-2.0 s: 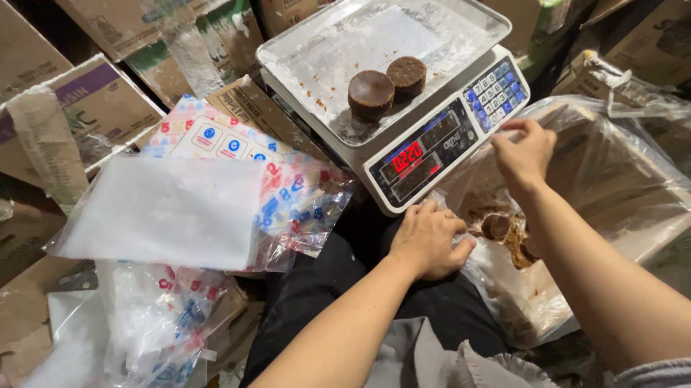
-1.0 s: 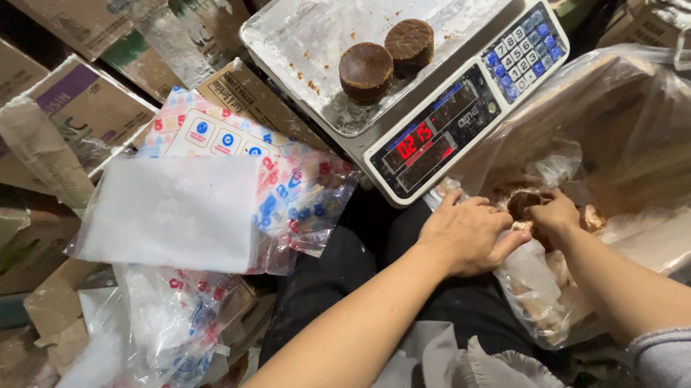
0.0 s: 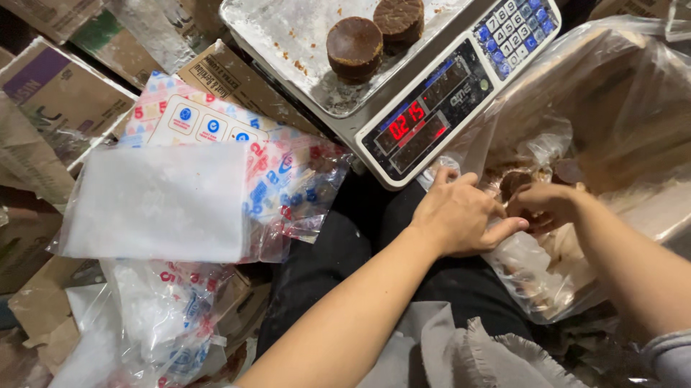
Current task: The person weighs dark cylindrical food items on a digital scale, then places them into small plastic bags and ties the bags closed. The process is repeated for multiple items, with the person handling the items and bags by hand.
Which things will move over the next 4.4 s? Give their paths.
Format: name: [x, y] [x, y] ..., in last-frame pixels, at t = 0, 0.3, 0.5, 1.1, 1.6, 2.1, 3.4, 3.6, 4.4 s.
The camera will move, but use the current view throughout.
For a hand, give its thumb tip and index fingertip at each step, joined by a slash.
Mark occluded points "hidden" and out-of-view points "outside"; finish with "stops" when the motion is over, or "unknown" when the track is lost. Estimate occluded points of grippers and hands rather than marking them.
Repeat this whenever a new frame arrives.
brown sugar disc with hollow top: hidden hidden hidden [531, 153] outside outside outside outside outside
left hand: [523, 233]/[500, 224] [525, 232]/[498, 218] [526, 230]/[504, 223] [519, 220]/[495, 212] [522, 223]/[499, 211] [517, 223]/[494, 213] [515, 215]/[497, 210] [512, 198]/[504, 181] [435, 8]/outside
right hand: [511, 212]/[511, 212] [487, 230]/[476, 217] [476, 233]/[468, 219] [515, 176]/[519, 147] outside [409, 31]/outside [527, 195]/[523, 188] [496, 100]/[503, 82] [414, 11]/outside

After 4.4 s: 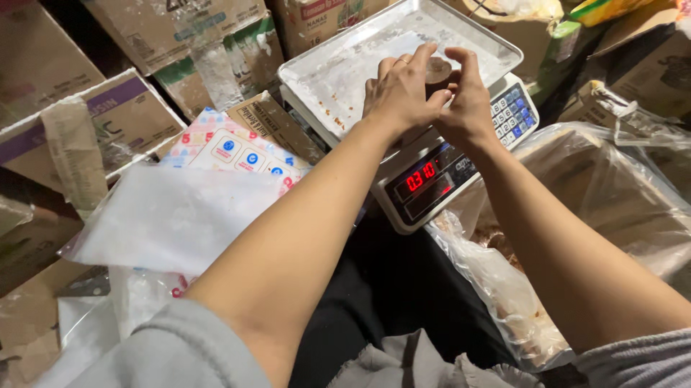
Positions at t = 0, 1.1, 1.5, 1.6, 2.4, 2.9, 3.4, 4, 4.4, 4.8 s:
brown sugar disc with hollow top: [435, 71] [397, 105] stops
brown sugar disc: [441, 89] [531, 148] [523, 174] [523, 176] [431, 81] [436, 74] [455, 76] stops
thick rough brown sugar disc: [423, 102] [423, 102] [423, 102] [423, 102] [426, 94] [428, 90] [448, 93] stops
glossy dark sugar disc: [423, 114] [423, 114] [423, 114] [423, 114] [423, 114] [423, 114] [423, 114] [433, 100] [456, 174] [480, 214]
left hand: [441, 101]/[428, 51] [379, 135]/[354, 103] [374, 149]/[361, 124] [375, 151]/[363, 127] [415, 128]/[385, 69] [416, 121]/[391, 70] [414, 125]/[391, 74] [412, 133]/[387, 89] [416, 181]/[392, 140] [426, 209]/[404, 169]
right hand: [425, 101]/[447, 52] [511, 157]/[563, 132] [506, 184]/[553, 158] [504, 186]/[552, 158] [418, 106]/[446, 50] [422, 103]/[433, 62] [448, 84]/[456, 53] [424, 131]/[428, 71] [439, 195]/[459, 142] [458, 226]/[481, 179]

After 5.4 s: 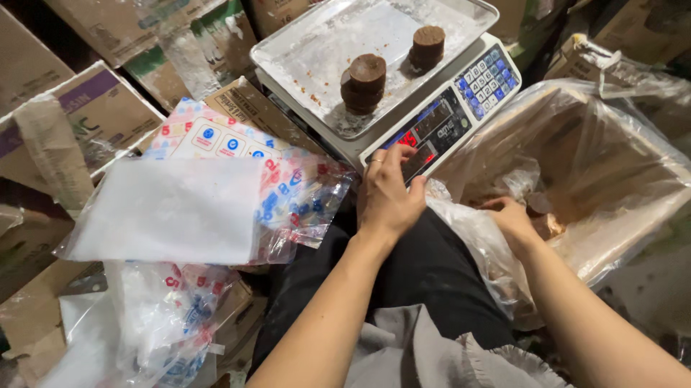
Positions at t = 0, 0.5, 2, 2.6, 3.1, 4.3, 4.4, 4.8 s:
brown sugar disc with hollow top: [368, 71] [368, 71] [368, 71] [342, 69] [309, 97] [335, 51] [352, 37] hidden
brown sugar disc: [429, 40] [429, 40] [429, 40] [429, 40] [429, 40] [429, 40] [431, 34] [458, 18]
brown sugar disc with cracked top: hidden hidden [509, 154] [396, 44] [366, 70] stops
left hand: [420, 176]/[411, 153] [463, 179]/[456, 149] [430, 119]/[417, 74] [359, 80]/[322, 44] [331, 100]/[287, 78] [361, 54]/[315, 26] [377, 44]/[332, 10] [438, 37]/outside
right hand: [474, 215]/[488, 205] [475, 221]/[484, 218] [485, 152]/[510, 138] [386, 63]/[406, 4] [370, 85]/[383, 28] [432, 60]/[450, 19] [425, 63]/[445, 15] [443, 37]/[472, 0]

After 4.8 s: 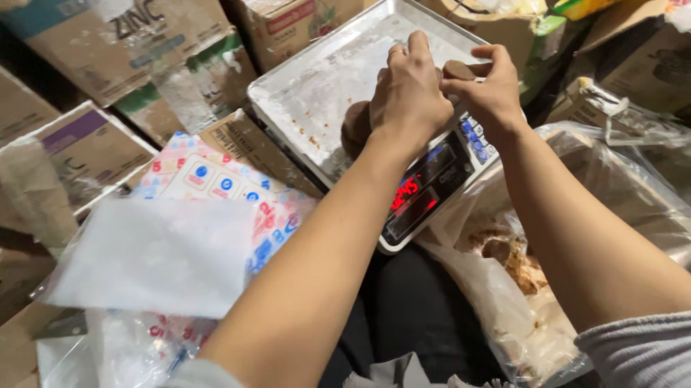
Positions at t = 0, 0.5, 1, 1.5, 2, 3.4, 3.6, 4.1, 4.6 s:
brown sugar disc: [459, 73] [512, 79] [444, 95] [434, 96] [423, 92] [521, 254] [524, 265] [519, 264] [516, 251]
left hand: [438, 92]/[420, 52] [439, 104]/[429, 65] [430, 102]/[394, 72] [403, 63]/[380, 22] [378, 113]/[371, 81] [388, 235]/[388, 219] [384, 244]/[386, 228] [361, 214]/[347, 179] [386, 154]/[360, 96]
right hand: [444, 85]/[473, 50] [492, 88]/[526, 68] [423, 114]/[435, 72] [440, 90]/[444, 68] [428, 95]/[437, 81] [529, 233]/[546, 222] [530, 246]/[549, 237] [526, 246]/[543, 237] [521, 238]/[538, 229]

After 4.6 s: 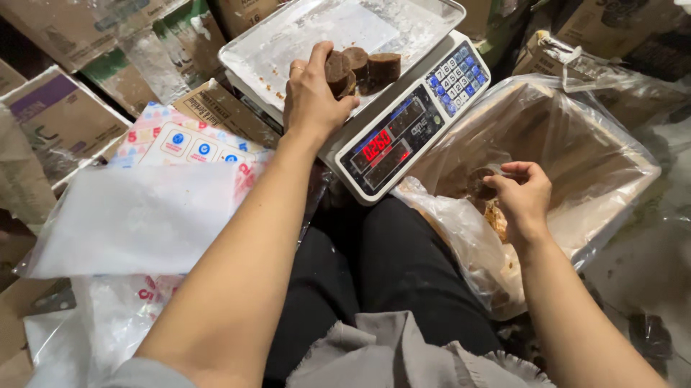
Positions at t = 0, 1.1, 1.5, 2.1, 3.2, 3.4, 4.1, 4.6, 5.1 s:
brown sugar disc: [483, 183] [420, 103] hidden hidden hidden hidden hidden hidden hidden
brown sugar disc with cracked top: [336, 70] [335, 84] stops
left hand: [358, 101]/[329, 42] [326, 79]/[319, 41] [475, 172]/[486, 152] [471, 251]/[460, 245] [454, 242]/[455, 243] [452, 244]/[454, 246] [453, 247]/[452, 246] [464, 249]/[453, 242] [466, 179]/[457, 159]
right hand: [489, 178]/[504, 169] [433, 97]/[455, 88] [480, 182]/[487, 183] [466, 222]/[464, 222] [490, 196]/[513, 185] [500, 203]/[527, 193] [474, 191]/[477, 182] [472, 218]/[478, 199] [476, 192]/[492, 191]

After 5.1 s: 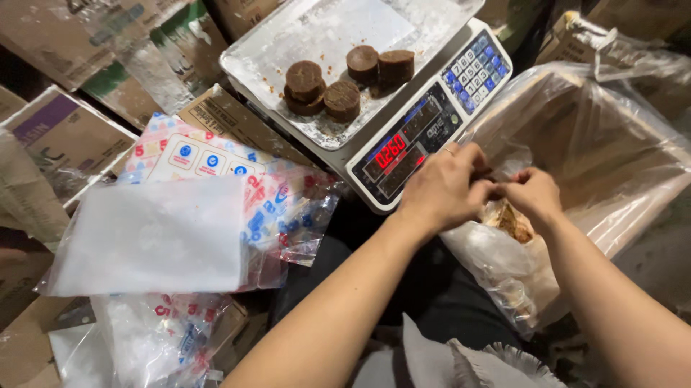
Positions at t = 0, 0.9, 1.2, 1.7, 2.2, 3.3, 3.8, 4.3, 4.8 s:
brown sugar disc with cracked top: [342, 100] [342, 100] [332, 89] [312, 67] [256, 106] [338, 129] [470, 174] hidden hidden
smooth dark sugar disc: [491, 185] [383, 45] [435, 32] [370, 73] [348, 92] stops
left hand: [490, 188]/[479, 165] [328, 105]/[305, 39] [347, 124]/[358, 75] [328, 92]/[313, 48] [278, 122]/[250, 85] [354, 145]/[330, 82] [407, 185]/[400, 141] [380, 213]/[368, 217] [312, 238]/[262, 207]
right hand: [497, 189]/[515, 187] [397, 36]/[408, 39] [453, 20]/[451, 26] [379, 62]/[390, 66] [367, 75]/[370, 73] [385, 106]/[374, 103] [477, 170]/[487, 146] [445, 181]/[448, 168] [328, 229]/[332, 224]

